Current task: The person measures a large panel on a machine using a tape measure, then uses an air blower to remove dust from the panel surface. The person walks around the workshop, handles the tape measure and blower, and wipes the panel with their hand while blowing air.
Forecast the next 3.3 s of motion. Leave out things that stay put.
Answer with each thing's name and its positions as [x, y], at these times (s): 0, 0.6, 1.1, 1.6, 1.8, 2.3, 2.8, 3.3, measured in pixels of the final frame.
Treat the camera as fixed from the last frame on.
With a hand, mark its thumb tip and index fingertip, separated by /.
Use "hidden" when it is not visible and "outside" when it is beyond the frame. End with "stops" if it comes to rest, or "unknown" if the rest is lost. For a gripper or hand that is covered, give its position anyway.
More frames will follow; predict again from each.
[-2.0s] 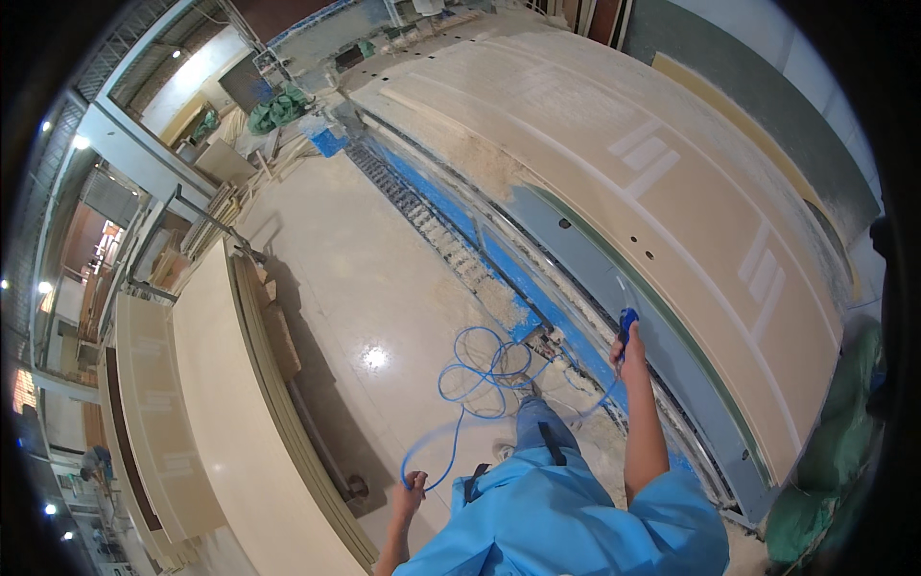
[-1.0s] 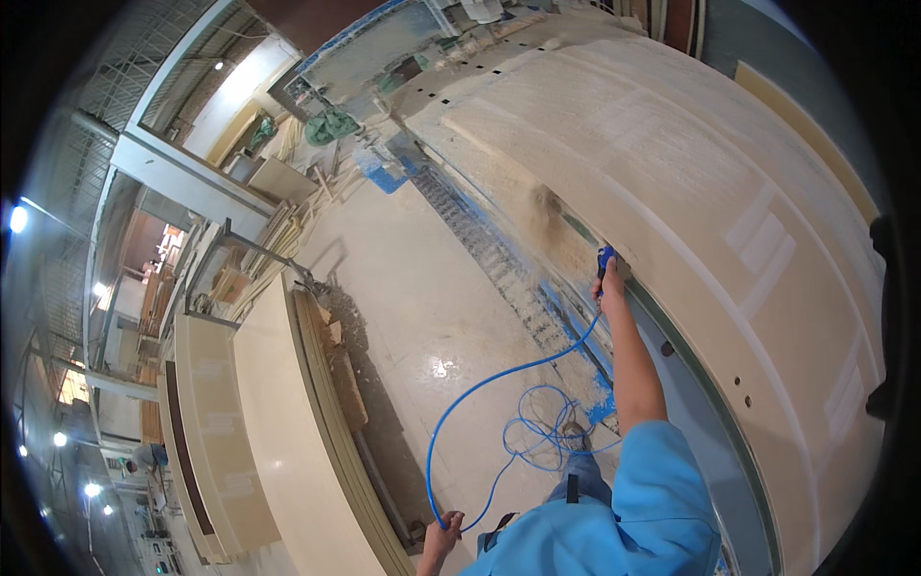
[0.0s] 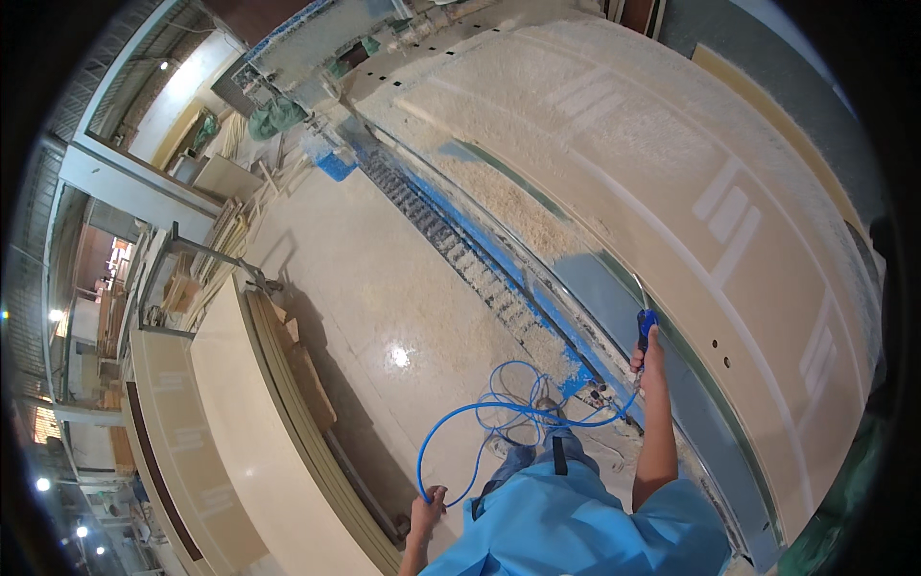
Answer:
blue air blow gun: [646, 324] [596, 299] [533, 248] [525, 202] [504, 181] [462, 146] [423, 125] [513, 205]
blue air hose: [482, 405] [442, 424] [380, 336] [364, 241] [360, 224] [352, 217] [350, 224] [392, 279]
left hand: [441, 489]/[444, 491] [324, 468]/[325, 470] [261, 387]/[265, 391] [302, 336]/[309, 343] [314, 331]/[320, 337] [332, 343]/[338, 349] [347, 343]/[347, 345] [342, 361]/[347, 368]
right hand: [653, 323]/[638, 348] [606, 294]/[593, 316] [543, 242]/[536, 267] [533, 198]/[517, 216] [512, 177]/[499, 195] [468, 141]/[458, 158] [427, 121]/[418, 135] [519, 203]/[507, 225]

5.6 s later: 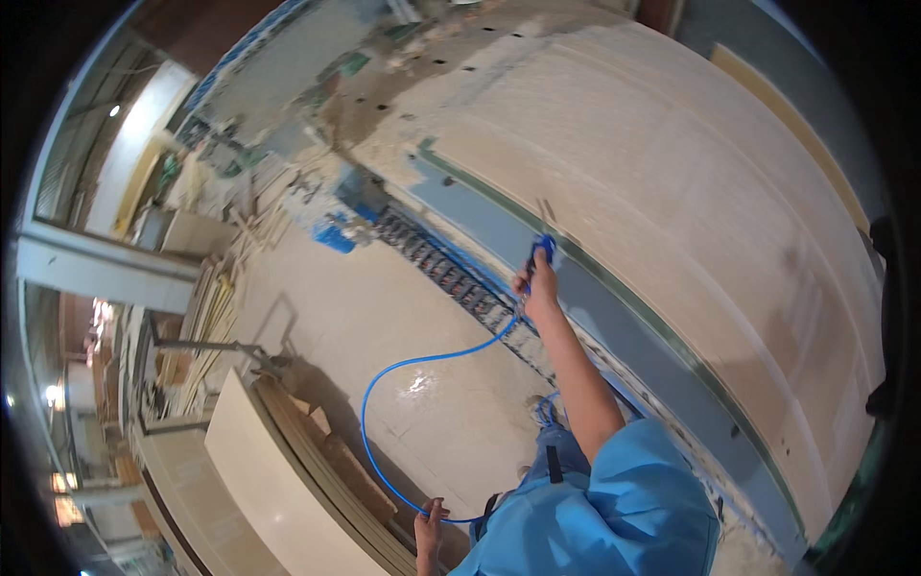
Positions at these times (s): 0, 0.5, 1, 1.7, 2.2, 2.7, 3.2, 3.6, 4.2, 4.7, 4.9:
blue air blow gun: [541, 251] [729, 488] [708, 486] outside outside [815, 547] [863, 433] [864, 431] [802, 548] [854, 479] [866, 433]
blue air hose: [410, 361] [583, 410] [557, 550] [703, 560] outside outside [811, 494] [817, 491] outside [823, 527] [831, 491]
left hand: [438, 501]/[444, 498] [466, 496]/[468, 488] [479, 551]/[482, 542] outside outside [770, 571]/[782, 559] [826, 503]/[834, 490] [827, 506]/[835, 492] [825, 508]/[832, 496] [825, 496]/[833, 482] [826, 498]/[833, 483]
right hand: [544, 246]/[532, 265] [731, 481]/[715, 480] [713, 491]/[697, 491] outside outside [818, 549]/[812, 547] [865, 434]/[859, 432] [865, 429]/[859, 439] [804, 551]/[796, 559] [853, 481]/[846, 489] [867, 431]/[861, 439]

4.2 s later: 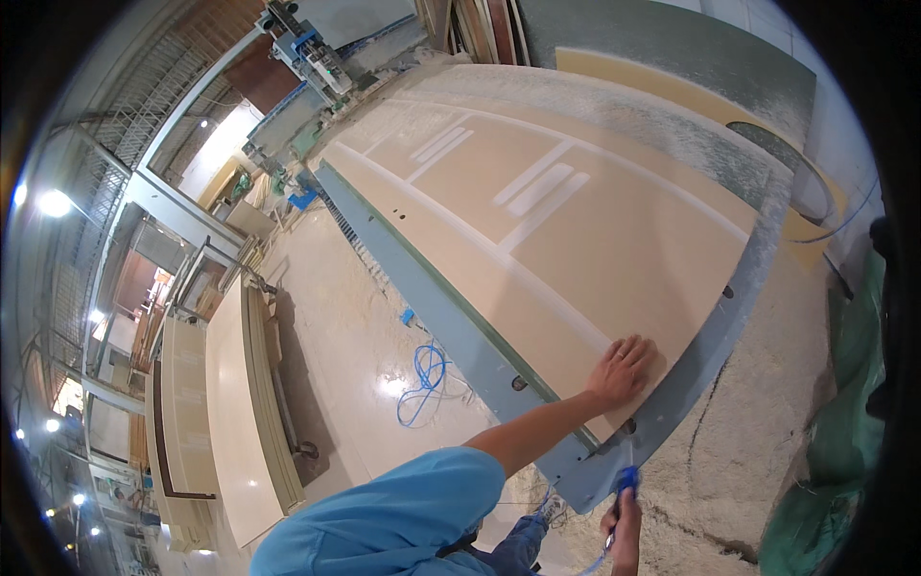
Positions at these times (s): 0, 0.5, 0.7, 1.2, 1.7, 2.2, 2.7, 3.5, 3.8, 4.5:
blue air blow gun: [627, 481] [757, 349] [755, 271] [722, 404] [782, 274] [688, 486] [581, 459] [670, 277] [637, 160] [732, 192]
blue air hose: [593, 566] [693, 451] [707, 388] [662, 521] [696, 436] [551, 572] [458, 520] [569, 185] [599, 179] [608, 185]
left hand: [647, 378]/[654, 350] [615, 337]/[618, 308] [616, 340]/[620, 308] [617, 338]/[620, 308] [615, 336]/[620, 306] [617, 454]/[630, 425] [378, 446]/[384, 440] [448, 159]/[450, 155] [503, 189]/[502, 173] [501, 192]/[500, 176]
right hand: [633, 489]/[621, 510] [756, 351]/[744, 372] [758, 269]/[746, 285] [723, 404]/[721, 421] [774, 288]/[782, 294] [682, 490]/[693, 499] [588, 462]/[586, 480] [679, 270]/[661, 285] [629, 159]/[635, 171] [723, 187]/[728, 202]

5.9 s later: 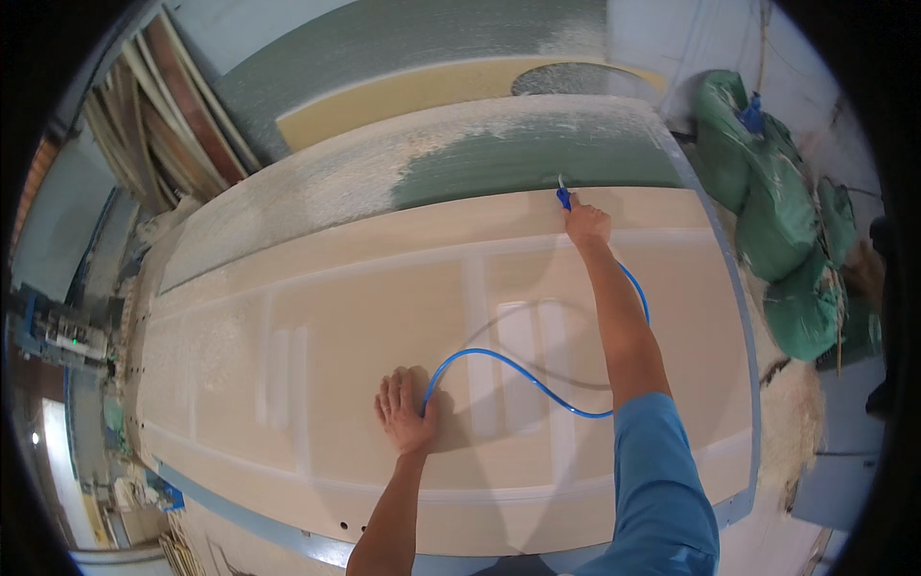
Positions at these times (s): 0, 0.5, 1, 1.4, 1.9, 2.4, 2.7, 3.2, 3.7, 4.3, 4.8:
blue air blow gun: [564, 199] [694, 245] [533, 438] [503, 423] [326, 356] [264, 368] [255, 331] [280, 350] [391, 362] [481, 207] [378, 215]
blue air hose: [511, 363] [547, 360] [548, 366] [328, 456] [281, 496] [268, 524] [200, 403] [212, 454] [293, 438] [324, 277] [296, 287]
left hand: [434, 397]/[409, 373] [432, 395]/[405, 371] [442, 396]/[422, 368] [281, 458]/[265, 441] [250, 450]/[240, 441] [250, 452]/[244, 443] [251, 452]/[246, 441] [245, 455]/[241, 441] [255, 386]/[256, 368] [264, 362]/[265, 344] [263, 364]/[264, 345]
right hand: [563, 212]/[574, 203] [684, 248]/[696, 248] [547, 439]/[543, 454] [508, 421]/[489, 433] [326, 357]/[325, 376] [265, 361]/[273, 379] [258, 324]/[257, 342] [278, 345]/[273, 361] [391, 357]/[389, 376] [484, 198]/[488, 222] [378, 204]/[389, 226]

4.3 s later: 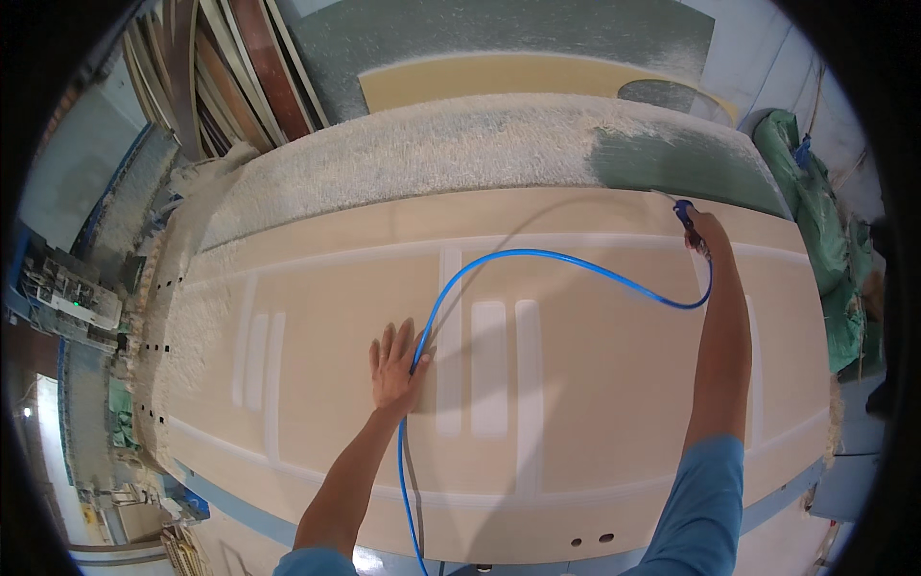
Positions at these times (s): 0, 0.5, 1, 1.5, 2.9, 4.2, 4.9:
blue air blow gun: [685, 215] [586, 196] [645, 199] [638, 195] [452, 387] [492, 198] [317, 220]
blue air hose: [540, 253] [490, 259] [461, 193] [466, 226] [439, 341] [346, 293] [268, 340]
left hand: [427, 357]/[423, 332] [425, 360]/[425, 334] [426, 360]/[422, 335] [424, 362]/[422, 335] [391, 378]/[388, 354] [277, 381]/[268, 363] [276, 383]/[267, 364]
right hand: [687, 207]/[690, 230] [586, 185]/[601, 211] [625, 205]/[623, 215] [617, 203]/[618, 211] [456, 383]/[473, 403] [486, 194]/[498, 215] [314, 223]/[326, 238]

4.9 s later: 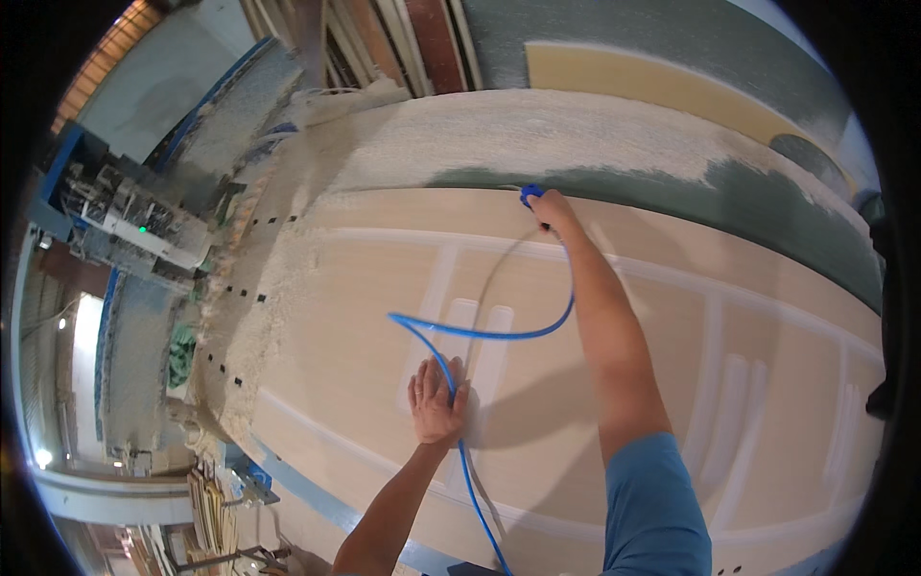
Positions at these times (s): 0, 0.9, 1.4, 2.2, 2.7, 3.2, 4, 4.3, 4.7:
blue air blow gun: [532, 194] [677, 203] [573, 180] [715, 231] [521, 343] [351, 351] [257, 393] [274, 359] [296, 289]
blue air hose: [460, 331] [509, 224] [477, 294] [534, 213] [533, 402] [339, 513] [355, 491] [354, 462] [344, 419]
left hand: [465, 389]/[452, 361] [464, 388]/[451, 361] [466, 390]/[454, 363] [469, 387]/[456, 360] [475, 392]/[465, 361] [317, 440]/[304, 416] [323, 432]/[315, 406] [326, 402]/[326, 380] [334, 368]/[327, 341]
right hand: [528, 197]/[541, 219] [675, 198]/[666, 216] [573, 178]/[577, 200] [718, 223]/[711, 234] [525, 341]/[536, 359] [349, 357]/[361, 367] [263, 398]/[267, 393] [279, 362]/[282, 356] [300, 293]/[304, 285]

